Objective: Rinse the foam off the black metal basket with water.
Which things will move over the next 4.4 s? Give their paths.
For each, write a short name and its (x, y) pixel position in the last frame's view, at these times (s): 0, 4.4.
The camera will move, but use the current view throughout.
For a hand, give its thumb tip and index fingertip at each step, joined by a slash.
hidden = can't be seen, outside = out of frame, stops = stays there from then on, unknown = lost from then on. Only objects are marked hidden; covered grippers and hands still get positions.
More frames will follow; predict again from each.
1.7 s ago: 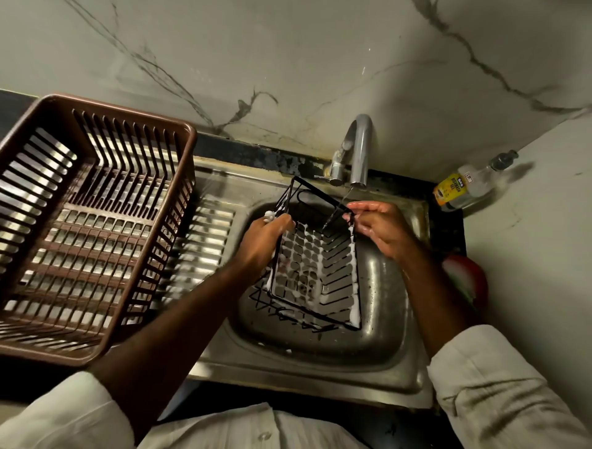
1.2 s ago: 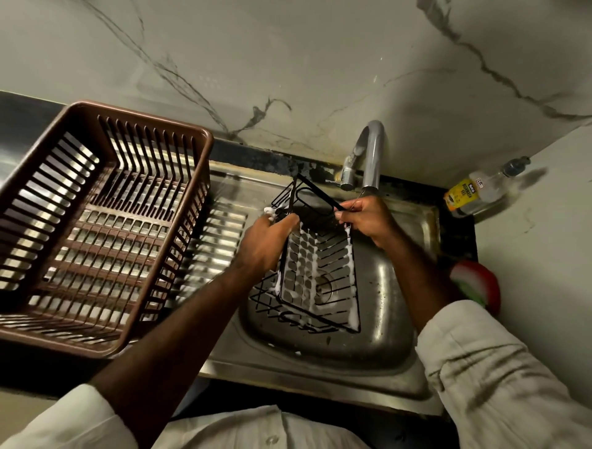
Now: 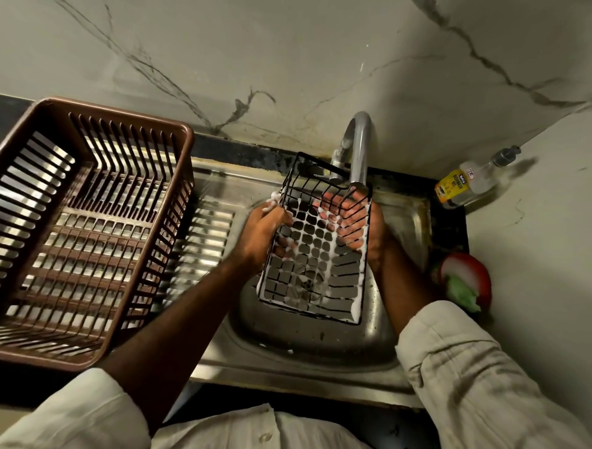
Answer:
black metal wire basket: (316, 243) (341, 249)
left hand: (283, 214)/(289, 223) (305, 205)/(313, 213)
right hand: (356, 196)/(339, 204) (386, 245)/(360, 240)

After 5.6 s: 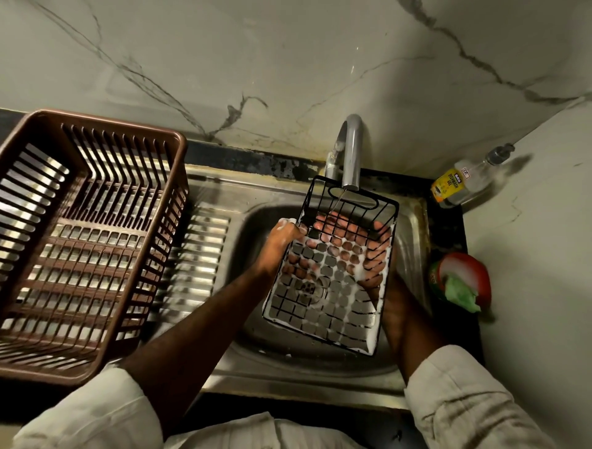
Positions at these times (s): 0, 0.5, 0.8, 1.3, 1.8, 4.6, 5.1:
black metal wire basket: (333, 267) (331, 263) (331, 260) (329, 256) (321, 247) (307, 250) (299, 245)

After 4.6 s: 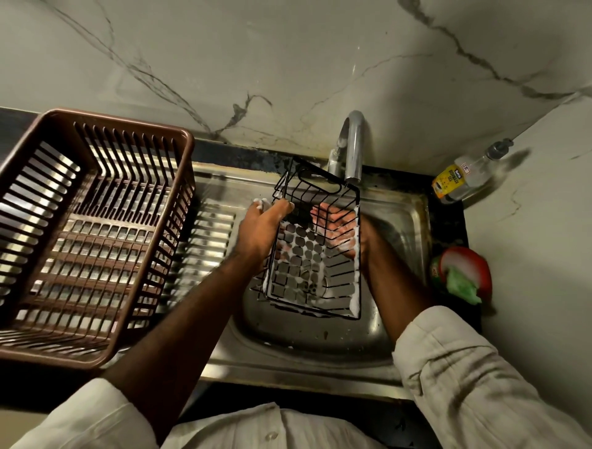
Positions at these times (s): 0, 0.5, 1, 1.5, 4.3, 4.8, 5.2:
black metal wire basket: (312, 243) (304, 238) (290, 237) (292, 237) (332, 232) (332, 224) (326, 226)
left hand: (286, 204)/(283, 211) (278, 200)/(271, 208) (293, 201)/(255, 191) (298, 202)/(255, 188) (305, 199)/(305, 207) (304, 200)/(302, 200) (299, 200)/(296, 202)
right hand: (349, 219)/(335, 226) (341, 208)/(321, 209) (321, 217)/(318, 215) (320, 222)/(319, 215) (364, 205)/(335, 204) unknown

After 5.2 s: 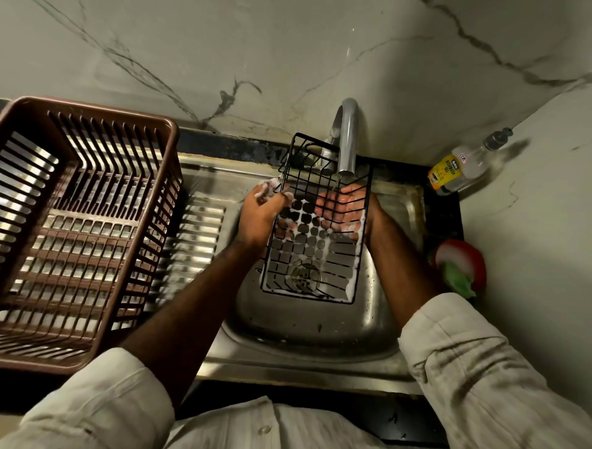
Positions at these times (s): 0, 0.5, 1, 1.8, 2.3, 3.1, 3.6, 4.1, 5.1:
black metal wire basket: (317, 220) (315, 224) (323, 227) (331, 245) (343, 234) (349, 234) (358, 241) (365, 243) (364, 248)
left hand: (289, 194)/(286, 196) (286, 193)/(284, 198) (291, 194)/(306, 205) (302, 207)/(318, 220) (312, 202)/(324, 207) (322, 205)/(331, 207) (326, 181)/(341, 208) (334, 178)/(355, 200) (337, 194)/(343, 204)

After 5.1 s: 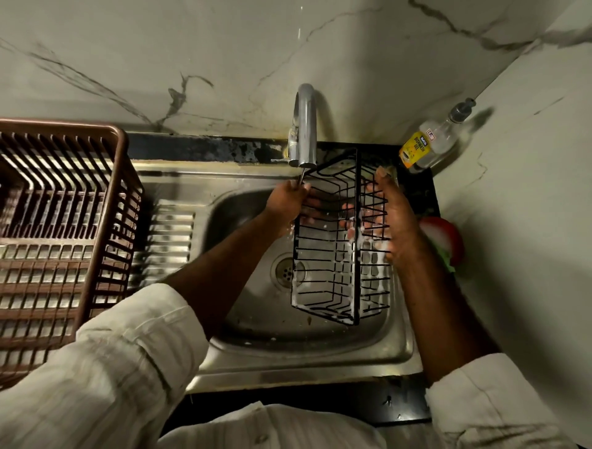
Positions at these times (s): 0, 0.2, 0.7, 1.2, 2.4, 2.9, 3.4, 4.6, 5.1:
black metal wire basket: (340, 238) (338, 238) (334, 238) (335, 232) (338, 226) (338, 233) (316, 230) (303, 213) (289, 216)
left hand: (307, 186)/(315, 195) (305, 182)/(303, 198) (302, 187)/(317, 195) (311, 198)/(323, 206) (295, 166)/(310, 180) (298, 162)/(330, 184) (289, 169)/(314, 198) (277, 147)/(284, 164) (266, 145)/(253, 180)
right hand: (377, 175)/(369, 180) (380, 175)/(360, 188) (379, 177)/(351, 193) (380, 171)/(351, 189) (396, 170)/(370, 181) (397, 181)/(362, 191) (373, 189)/(332, 200) unknown

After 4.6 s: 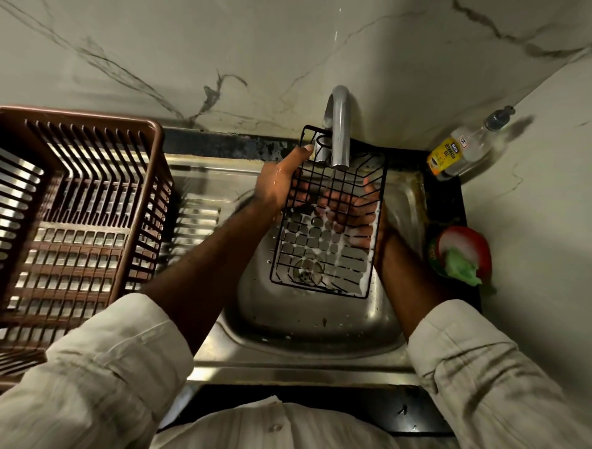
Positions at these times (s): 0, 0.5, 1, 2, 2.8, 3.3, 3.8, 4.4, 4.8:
black metal wire basket: (329, 215) (314, 216) (291, 212) (284, 202) (307, 206) (320, 205) (326, 205) (337, 208) (348, 210)
left hand: (309, 148)/(314, 165) (299, 146)/(282, 179) (281, 146)/(261, 170) (285, 136)/(259, 174) (268, 152)/(273, 171) (275, 154)/(288, 173) (292, 148)/(306, 175) (299, 157)/(322, 193) (310, 150)/(337, 189)

